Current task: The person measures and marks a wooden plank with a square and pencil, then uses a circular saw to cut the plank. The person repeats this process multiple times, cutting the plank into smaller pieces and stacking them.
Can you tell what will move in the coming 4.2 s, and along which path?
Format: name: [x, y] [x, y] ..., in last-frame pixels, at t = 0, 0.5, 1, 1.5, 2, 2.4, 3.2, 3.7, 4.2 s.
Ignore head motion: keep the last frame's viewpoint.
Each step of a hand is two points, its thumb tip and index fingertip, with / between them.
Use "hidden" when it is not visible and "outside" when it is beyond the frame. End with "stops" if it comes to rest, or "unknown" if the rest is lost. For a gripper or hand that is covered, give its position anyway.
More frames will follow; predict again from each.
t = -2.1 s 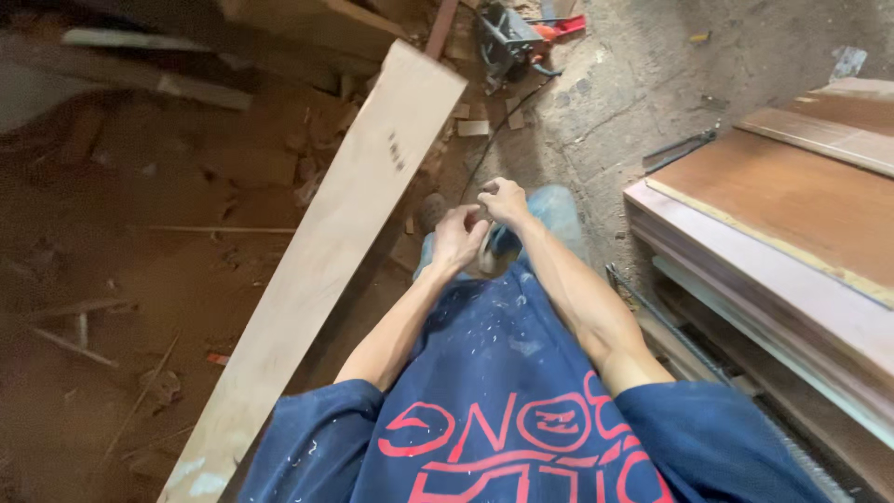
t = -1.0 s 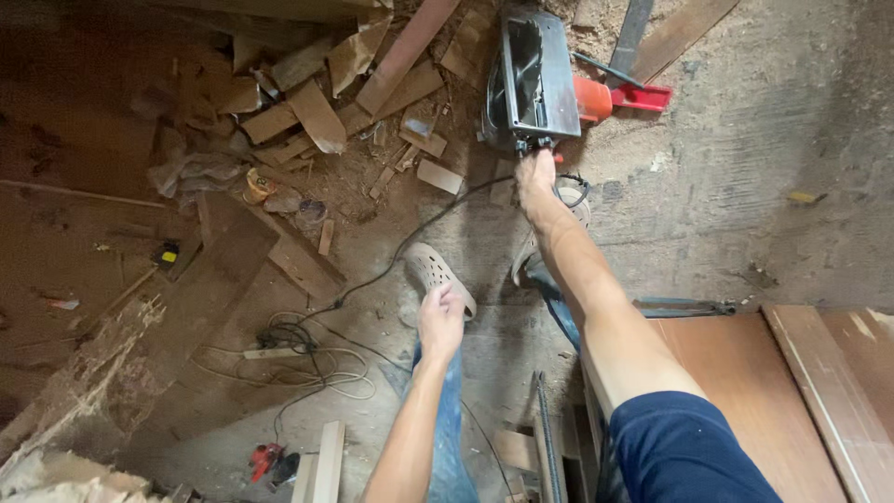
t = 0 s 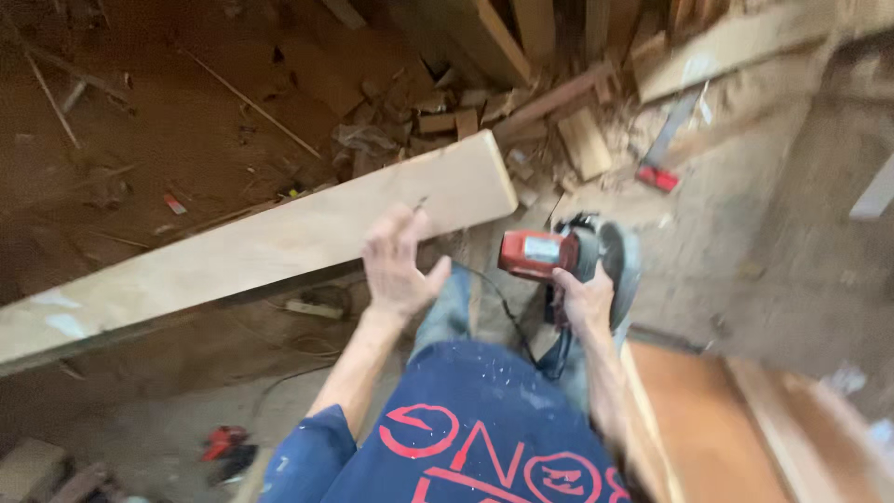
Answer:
red and grey circular saw: [573, 263] [513, 408] [524, 461] [556, 423] [578, 406] [587, 406] [594, 411] stops
long pale plank with white paint marks: [265, 249] [265, 249] [253, 240] [311, 192] [333, 195] [321, 203] [316, 213] stops
left hand: [446, 259]/[421, 213] [342, 258]/[336, 177] [405, 246]/[389, 157] [413, 213]/[381, 153] [410, 209]/[386, 162] stops
right hand: [556, 270]/[566, 262] [486, 396]/[510, 369] [422, 393]/[454, 354] [414, 379]/[437, 346] [427, 389]/[438, 347] [427, 385]/[438, 346] [431, 388]/[442, 344] stops

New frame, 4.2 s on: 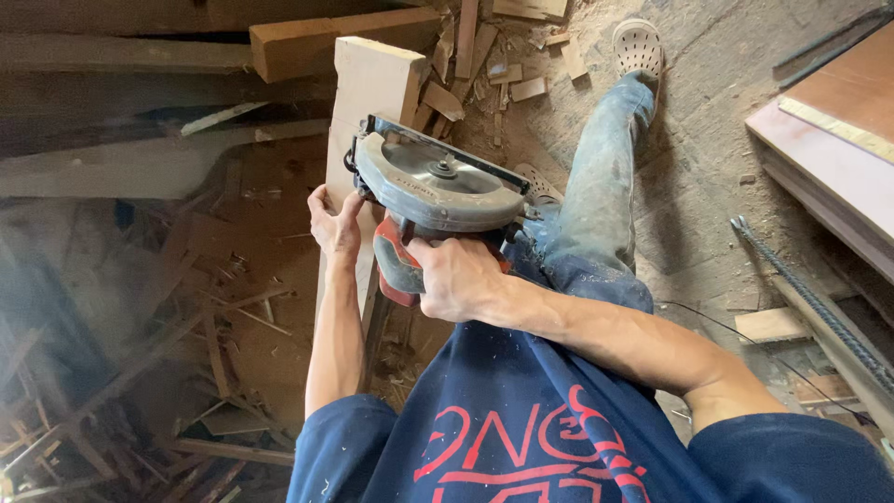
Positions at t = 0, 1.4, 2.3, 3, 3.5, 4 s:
red and grey circular saw: [433, 193] [424, 191] [415, 186] [410, 183] [402, 179] [396, 177]
long pale plank with white paint marks: [358, 254] [353, 257] [357, 273] [362, 281] [362, 291] [363, 300]
left hand: [358, 193]/[330, 186] [351, 190]/[330, 189] [345, 186]/[331, 190] [340, 183]/[333, 189] stops
right hand: [427, 290]/[411, 252] [420, 283]/[402, 249] [410, 278]/[392, 242] [397, 272]/[387, 243] [372, 273]/[381, 243] [362, 270]/[374, 237]

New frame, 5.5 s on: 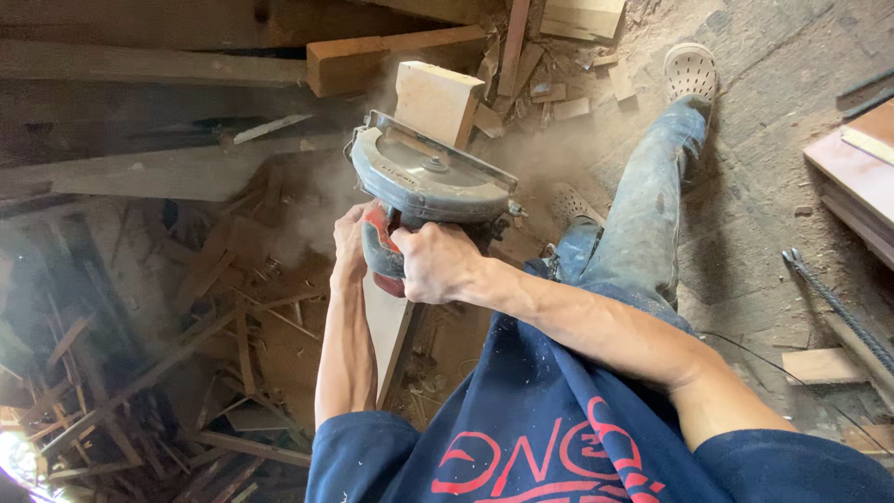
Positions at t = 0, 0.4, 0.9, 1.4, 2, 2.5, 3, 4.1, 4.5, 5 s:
red and grey circular saw: [426, 184] [415, 177] [398, 173] [394, 153] outside outside outside [594, 11] stops
long pale plank with white paint marks: [387, 310] [387, 309] [387, 308] [407, 295] stops
thick wooden offcut block: hidden hidden hidden hidden [595, 83] [595, 83] [595, 83] [607, 122] [582, 124] [608, 126]
small flat wood scrap: [570, 108] [570, 108] [570, 108] [570, 108] [570, 108] [570, 108] [570, 108] [562, 115] [545, 133] [582, 159]
left hand: [378, 201]/[381, 207] [376, 201]/[378, 207] [377, 206]/[380, 208] [335, 205]/[358, 199] [558, 166]/[576, 180] [569, 68]/[592, 78] [589, 113]/[609, 117] [574, 114]/[563, 125] [559, 132]/[541, 152] [582, 176]/[593, 164]
right hand: [389, 279]/[405, 250] [378, 276]/[399, 247] [377, 261]/[377, 237] [406, 239]/[388, 204] outside [599, 18]/outside [587, 42]/[583, 37] [605, 113]/[604, 98] [583, 127]/[598, 106] [613, 109]/[600, 120]

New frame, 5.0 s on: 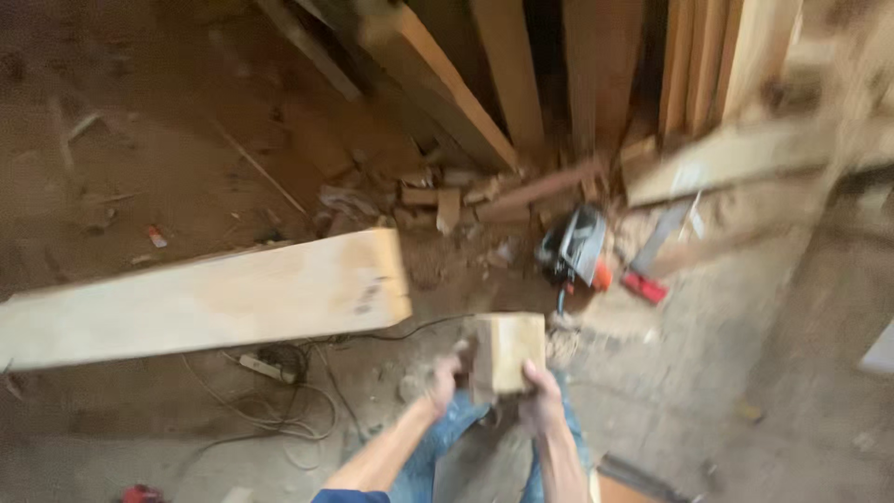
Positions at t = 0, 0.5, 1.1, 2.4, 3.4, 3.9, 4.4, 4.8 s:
long pale plank with white paint marks: [210, 296] [210, 296] [210, 296] outside [81, 470] [72, 398] [35, 473] outside
thick wooden offcut block: [510, 354] outside hidden hidden hidden hidden hidden hidden
left hand: [457, 358]/[473, 360] [147, 430]/[169, 389] [337, 426]/[352, 413] outside outside [19, 344]/outside [11, 461]/outside outside
right hand: [527, 363]/[511, 347] outside/[48, 192] [349, 222]/[401, 155] [225, 502]/[238, 499] [12, 358]/[39, 375] [23, 338]/[43, 363] outside outside

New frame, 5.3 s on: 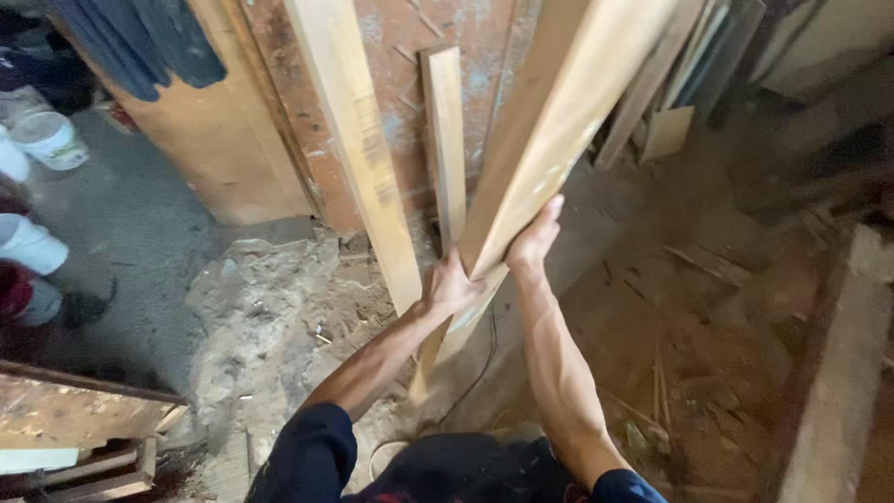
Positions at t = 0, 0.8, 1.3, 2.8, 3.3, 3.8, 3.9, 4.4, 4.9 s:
long pale plank with white paint marks: [510, 196] [381, 151] [355, 199] [455, 234] stops
shorter pale wooden plank: [446, 147] [446, 147] [446, 147] [461, 221] [471, 330] [584, 474] [608, 494] outside outside
left hand: [486, 283]/[459, 250] [442, 218]/[394, 194] [386, 198]/[364, 182] [512, 229]/[480, 264] [566, 310]/[569, 368] [632, 401]/[677, 465] [644, 417]/[682, 463] outside outside
right hand: [559, 205]/[531, 195] [453, 131]/[439, 149] [397, 161]/[406, 152] [514, 199]/[488, 191] [560, 270]/[511, 284] [528, 478]/outside outside outside outside

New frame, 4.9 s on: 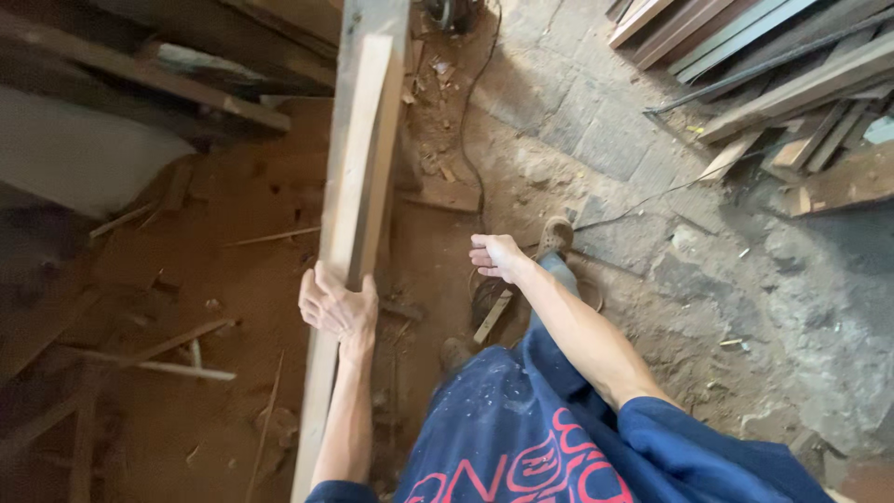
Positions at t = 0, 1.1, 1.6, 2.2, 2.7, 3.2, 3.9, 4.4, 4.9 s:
shorter pale wooden plank: [344, 258] [392, 171] stops
steel try square with red handle: outside outside outside outside outside outside [573, 46] [433, 107] [380, 134]
dark pencil: hidden [476, 11] [476, 11] [477, 13] outside outside [455, 29] [381, 37] [396, 52]
left hand: [362, 274]/[316, 259] [520, 19]/[522, 32] outside [538, 0]/[537, 10] outside outside [607, 63]/[619, 75] [444, 147]/[446, 170] [371, 179]/[363, 204]
right hand: [473, 235]/[470, 244] outside outside [482, 4]/outside outside outside [483, 17]/[473, 30] [396, 30]/[382, 41] [400, 51]/[384, 56]

